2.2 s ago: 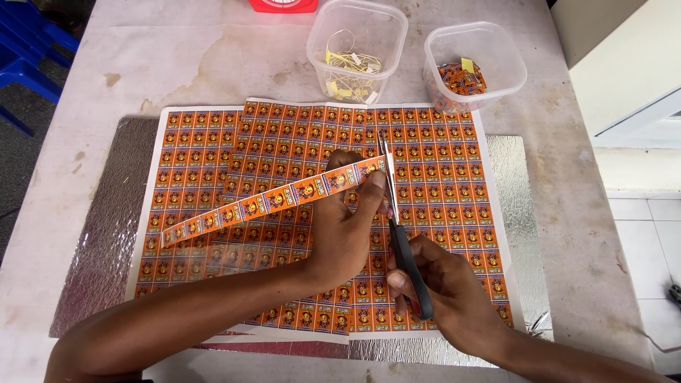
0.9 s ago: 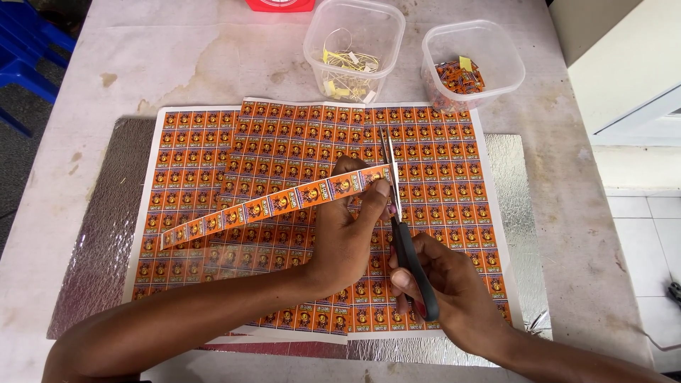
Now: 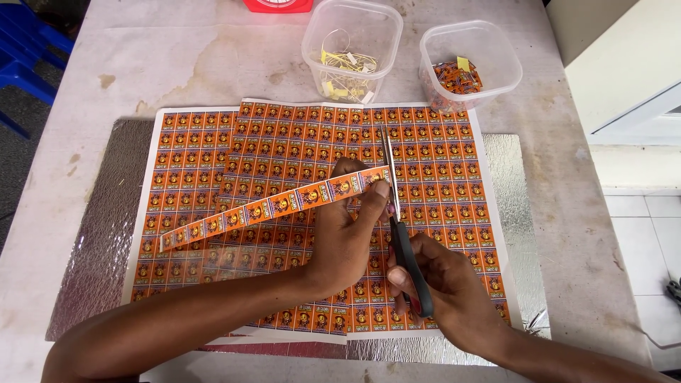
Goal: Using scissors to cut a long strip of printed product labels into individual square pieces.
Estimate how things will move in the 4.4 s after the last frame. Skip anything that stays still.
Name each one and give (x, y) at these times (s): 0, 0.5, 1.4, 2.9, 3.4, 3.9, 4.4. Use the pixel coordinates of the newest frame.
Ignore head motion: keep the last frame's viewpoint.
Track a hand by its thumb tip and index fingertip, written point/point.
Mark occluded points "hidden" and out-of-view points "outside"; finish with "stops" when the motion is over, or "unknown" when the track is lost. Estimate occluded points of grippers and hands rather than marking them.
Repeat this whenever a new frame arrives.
black-handled scissors: (395, 217) (418, 202) (460, 177) (397, 210) (398, 214) stops
long strip of orange labels: (278, 205) (275, 200) (378, 151) (330, 109) (323, 106) stops
left hand: (382, 187)/(374, 196) (378, 179)/(375, 181) (428, 242)/(415, 250) (369, 171)/(371, 179) (367, 166)/(352, 186) stops
right hand: (390, 273)/(395, 275) (416, 263)/(406, 249) (427, 235)/(441, 215) (400, 265)/(409, 263) (401, 268)/(401, 265) stops

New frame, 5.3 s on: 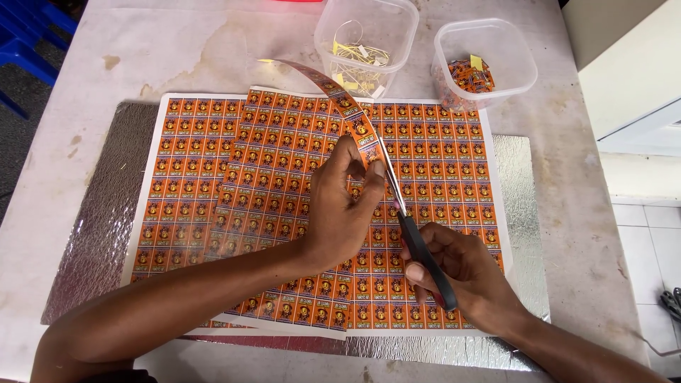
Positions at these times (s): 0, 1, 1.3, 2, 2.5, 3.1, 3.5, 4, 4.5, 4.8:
long strip of orange labels: (337, 96) (339, 97) (339, 97) (338, 99) (336, 101) (337, 102) (338, 103) (337, 103) (336, 104) (343, 109)
left hand: (379, 167)/(364, 182) (379, 164)/(369, 180) (380, 163)/(369, 179) (376, 165)/(364, 180) (370, 161)/(361, 182) (371, 161)/(370, 178) (371, 160)/(370, 178) (372, 161)/(369, 179) (362, 155)/(353, 178) (373, 166)/(368, 183)
right hand: (406, 269)/(403, 264) (403, 271)/(403, 269) (403, 271)/(404, 269) (402, 271)/(407, 271) (401, 273)/(404, 271) (400, 274)/(408, 272) (401, 275)/(409, 273) (400, 275)/(414, 274) (398, 274)/(413, 275) (400, 274)/(405, 272)

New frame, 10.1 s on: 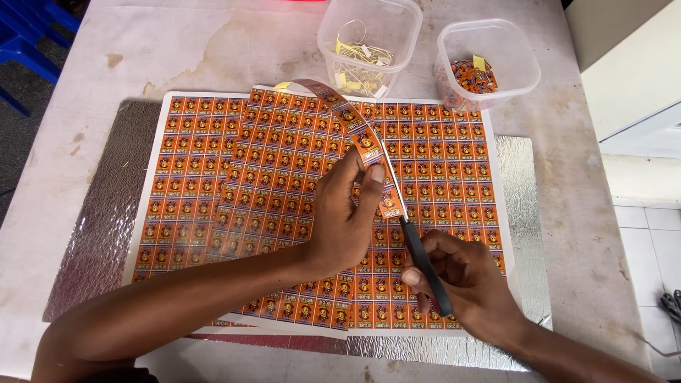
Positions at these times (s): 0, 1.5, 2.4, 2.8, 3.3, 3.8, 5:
long strip of orange labels: (354, 122) (350, 123) (362, 130) (362, 132) (359, 136) (358, 124) (360, 135)
left hand: (378, 171)/(367, 196) (370, 160)/(359, 186) (380, 170)/(376, 192) (377, 170)/(369, 194) (368, 161)/(354, 185) (373, 162)/(366, 188) (372, 162)/(362, 190)

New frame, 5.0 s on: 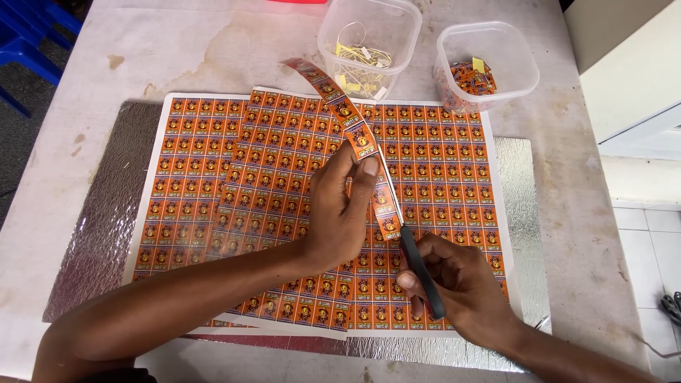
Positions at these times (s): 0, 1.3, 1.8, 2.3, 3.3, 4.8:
long strip of orange labels: (360, 136) (364, 145) (366, 139) (370, 151) (371, 151) (369, 143)
left hand: (372, 163)/(361, 191) (368, 162)/(356, 186) (373, 172)/(366, 193) (375, 176)/(365, 199) stops

